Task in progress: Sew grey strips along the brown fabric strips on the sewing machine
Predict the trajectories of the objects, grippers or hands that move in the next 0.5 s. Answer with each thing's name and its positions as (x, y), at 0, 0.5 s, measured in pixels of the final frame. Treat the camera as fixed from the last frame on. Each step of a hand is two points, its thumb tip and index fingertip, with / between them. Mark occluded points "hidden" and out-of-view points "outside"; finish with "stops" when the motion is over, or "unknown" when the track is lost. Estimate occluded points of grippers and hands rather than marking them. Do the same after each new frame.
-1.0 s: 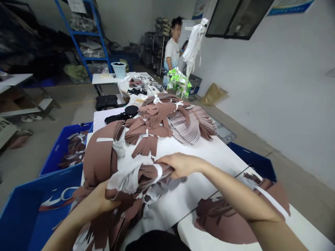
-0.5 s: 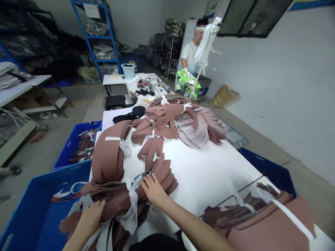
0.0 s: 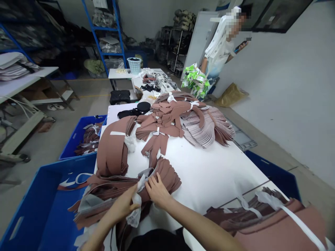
left hand: (133, 204)/(137, 185) (136, 227)/(140, 215)
right hand: (148, 189)/(146, 181) (152, 205)/(150, 202)

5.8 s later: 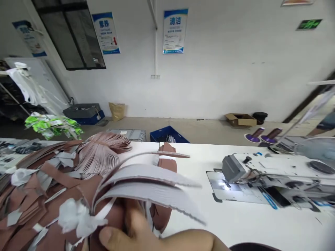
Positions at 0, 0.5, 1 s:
curved brown and grey strip bundle with white tie: hidden (260, 230) (223, 193)
right hand: (96, 245)/(111, 198) outside/(193, 247) (230, 219)/(211, 196)

